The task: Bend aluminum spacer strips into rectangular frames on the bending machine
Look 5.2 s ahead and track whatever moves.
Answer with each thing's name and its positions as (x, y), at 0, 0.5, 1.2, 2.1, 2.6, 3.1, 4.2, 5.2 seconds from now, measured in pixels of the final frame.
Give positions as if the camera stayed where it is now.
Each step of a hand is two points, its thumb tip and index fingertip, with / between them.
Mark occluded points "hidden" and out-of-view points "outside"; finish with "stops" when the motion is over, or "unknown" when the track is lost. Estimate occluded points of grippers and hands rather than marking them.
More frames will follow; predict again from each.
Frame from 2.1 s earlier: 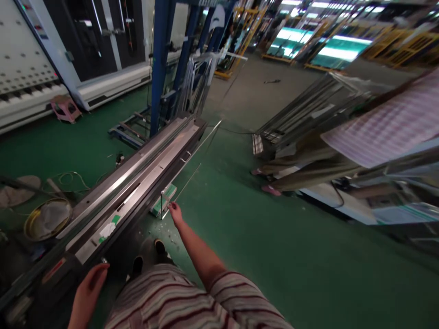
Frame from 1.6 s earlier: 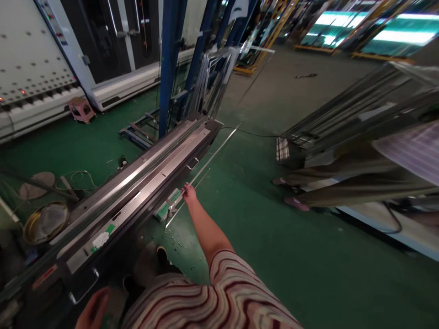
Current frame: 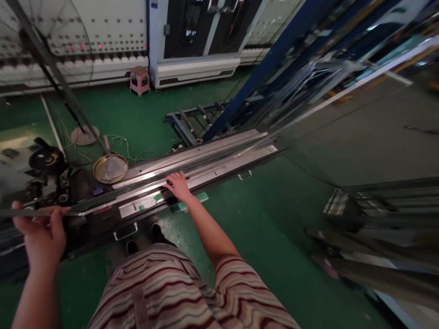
rectangular aluminum spacer frame: (184, 175) (196, 167) (211, 161) (127, 191) (128, 191) (115, 188) (4, 220) (197, 161)
right hand: (165, 184)/(165, 183) (187, 168)/(188, 165) (212, 161)/(214, 161) (142, 187)/(152, 187) (157, 173)/(170, 167) (103, 190)/(102, 194) outside unknown

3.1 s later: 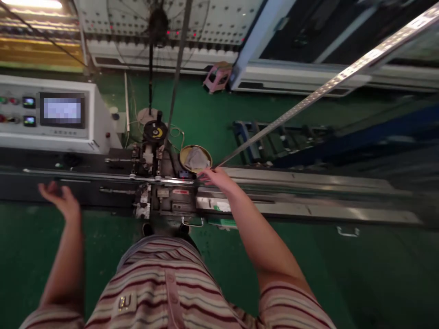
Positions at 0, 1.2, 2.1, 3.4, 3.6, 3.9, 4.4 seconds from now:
rectangular aluminum spacer frame: (206, 174) (133, 163) (358, 188) (218, 183) (213, 181) (243, 179) (239, 180)
left hand: (68, 186)/(42, 182) (78, 176)/(72, 172) (232, 175)/(215, 157) (107, 169)/(93, 156) unknown
right hand: (201, 171)/(197, 175) (126, 166)/(122, 173) unknown

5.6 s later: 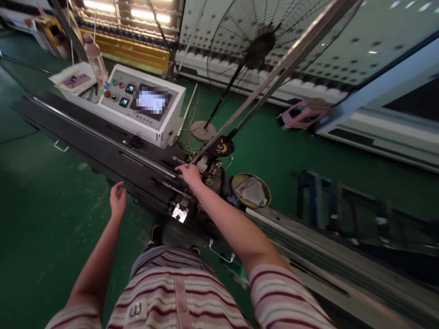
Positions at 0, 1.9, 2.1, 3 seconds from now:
rectangular aluminum spacer frame: (175, 174) (425, 302) (361, 270) (253, 213)
left hand: (126, 189)/(123, 182) (307, 214)/(307, 188) (254, 188)/(258, 168) unknown
right hand: (181, 168)/(176, 170) (420, 306)/(432, 315) (370, 280)/(376, 282) (354, 261)/(379, 266)

